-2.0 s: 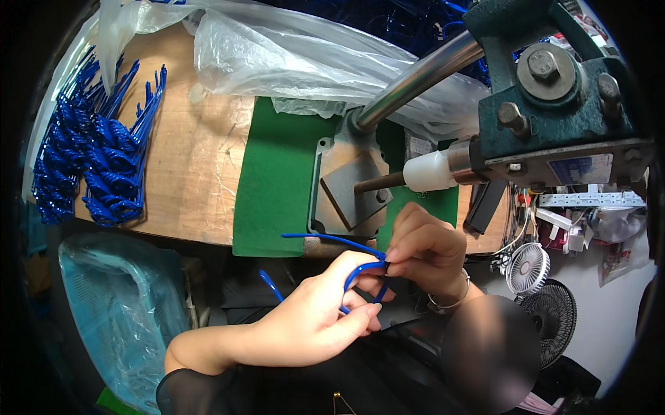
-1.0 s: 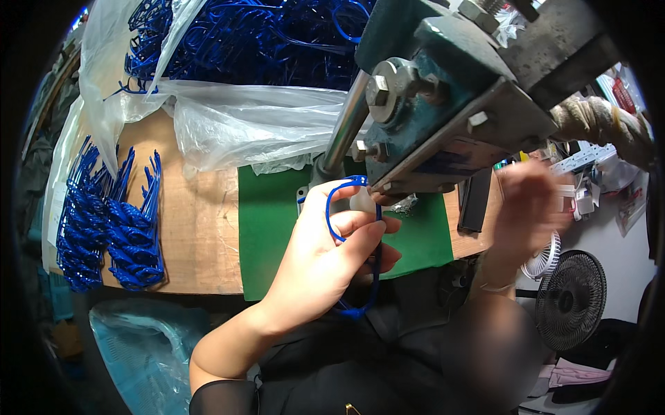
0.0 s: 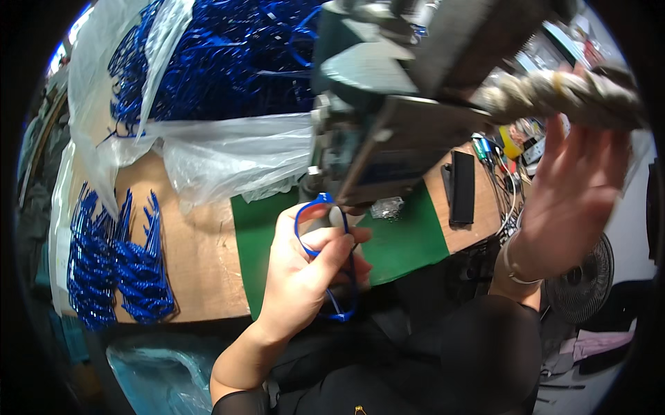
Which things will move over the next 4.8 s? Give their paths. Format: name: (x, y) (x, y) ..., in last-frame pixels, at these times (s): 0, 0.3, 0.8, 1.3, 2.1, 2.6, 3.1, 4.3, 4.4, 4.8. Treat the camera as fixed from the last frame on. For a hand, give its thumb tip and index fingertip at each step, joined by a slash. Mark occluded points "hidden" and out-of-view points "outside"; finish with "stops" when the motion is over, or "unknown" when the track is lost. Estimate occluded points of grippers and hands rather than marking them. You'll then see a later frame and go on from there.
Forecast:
blue eyeglass frame: (336, 257) (313, 269) (233, 278) stops
blue eyeglass frame: hidden hidden hidden hidden hidden (265, 93) (205, 223) (303, 238) (311, 240) (316, 240)
left hand: (348, 239)/(327, 208) (324, 249)/(315, 220) (245, 235)/(238, 219) (203, 66)/(197, 64) (241, 55)/(248, 41) (257, 111)/(251, 98) (187, 210)/(196, 167) (339, 294)/(292, 237) (346, 295)/(303, 237) (346, 299)/(305, 241)
right hand: (582, 212)/(579, 125) (391, 239)/(395, 220) (387, 240)/(389, 222) (389, 242)/(390, 232) (390, 240)/(391, 236) (390, 240)/(390, 236) (385, 240)/(386, 221) (385, 234)/(390, 233) (383, 236)/(387, 235) (344, 293)/(349, 285)

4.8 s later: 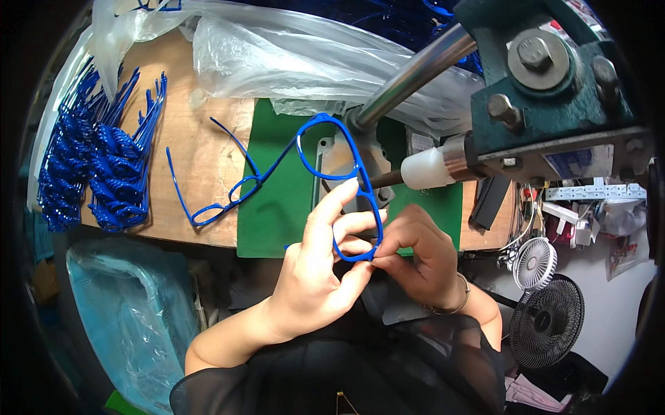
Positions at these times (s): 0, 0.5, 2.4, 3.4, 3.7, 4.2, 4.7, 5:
blue eyeglass frame: (357, 185) (366, 188) (418, 103) (360, 256) (368, 270) (365, 280) (372, 282) (375, 286)
left hand: (367, 267)/(347, 181) (371, 272)/(354, 184) (429, 198)/(408, 111) (339, 207)/(353, 247) (379, 269)/(380, 232) (375, 301)/(380, 258) (378, 299)/(381, 258) (381, 306)/(387, 263)

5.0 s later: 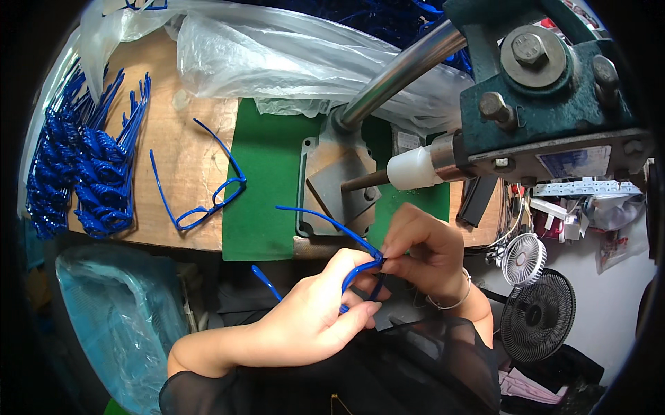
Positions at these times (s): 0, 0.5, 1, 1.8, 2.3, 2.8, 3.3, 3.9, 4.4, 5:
blue eyeglass frame: (364, 288) (416, 224) (427, 230) (376, 245) (289, 203) (212, 202) stops
blue eyeglass frame: hidden hidden hidden hidden hidden hidden outside hidden (251, 109) (337, 172)
left hand: (371, 308)/(375, 264) (421, 215)/(402, 161) (427, 207)/(406, 156) (387, 227)/(365, 172) (299, 214)/(301, 193) (254, 160)/(241, 138) outside unknown
right hand: (380, 268)/(387, 253) (429, 211)/(434, 203) unknown

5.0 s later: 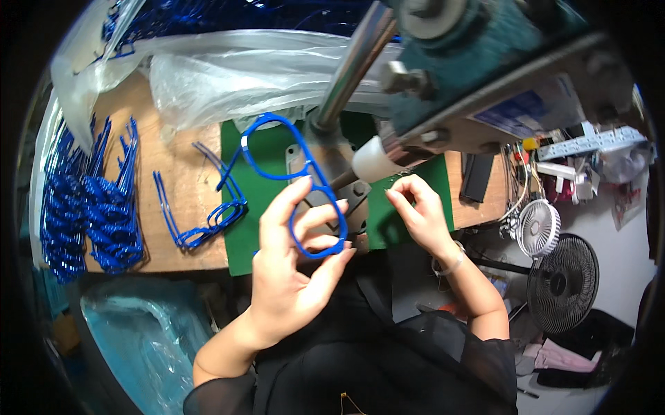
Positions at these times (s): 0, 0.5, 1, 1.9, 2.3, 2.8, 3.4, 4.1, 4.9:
blue eyeglass frame: (309, 178) (317, 186) (329, 190) (356, 111) (365, 104) (357, 97) (294, 186) (348, 279) (348, 284)
left hand: (345, 255)/(301, 180) (342, 267)/(303, 186) (349, 274)/(313, 190) (394, 205)/(345, 111) (413, 175)/(374, 116) (392, 187)/(350, 104) (327, 247)/(278, 175) (353, 279)/(354, 239) (355, 298)/(359, 254)
right hand: (389, 196)/(393, 196) (346, 263)/(351, 253) (349, 267)/(359, 257) unknown

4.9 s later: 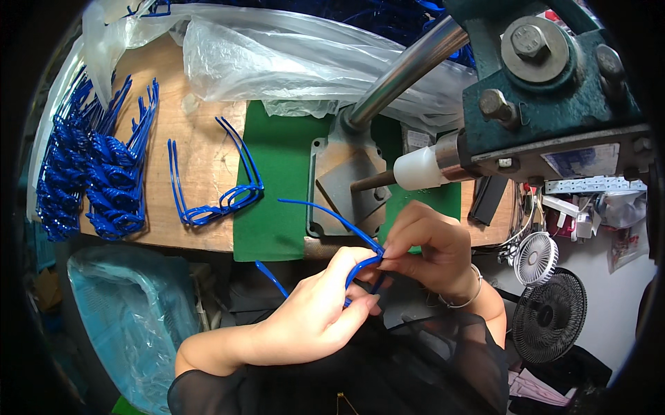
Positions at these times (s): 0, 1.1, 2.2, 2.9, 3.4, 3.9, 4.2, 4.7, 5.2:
blue eyeglass frame: (364, 285) (444, 230) (349, 229) (243, 195) (217, 208) stops
blue eyeglass frame: hidden hidden hidden hidden hidden (208, 195) (257, 130) (347, 180) (357, 187)
left hand: (368, 300)/(378, 257) (437, 205)/(417, 157) (361, 214)/(344, 168) (260, 210)/(257, 168) outside (205, 142)/(205, 119) (230, 178)/(236, 165) (375, 266)/(337, 171) (360, 272)/(348, 185)

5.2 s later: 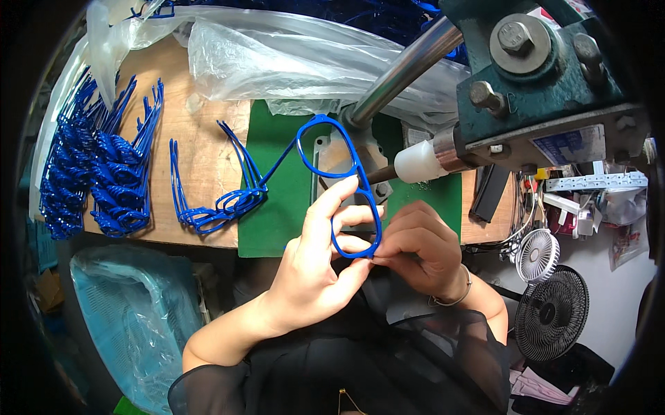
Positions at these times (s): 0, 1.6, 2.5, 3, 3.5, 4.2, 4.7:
blue eyeglass frame: (356, 182) (373, 189) (409, 102) (398, 107) (346, 172) (371, 275) (367, 278)
left hand: (361, 265)/(348, 179) (370, 271)/(361, 185) (443, 181)/(420, 121) (411, 206)/(393, 109) (365, 239)/(327, 160) (374, 279)/(384, 239) (373, 290)/(379, 249)

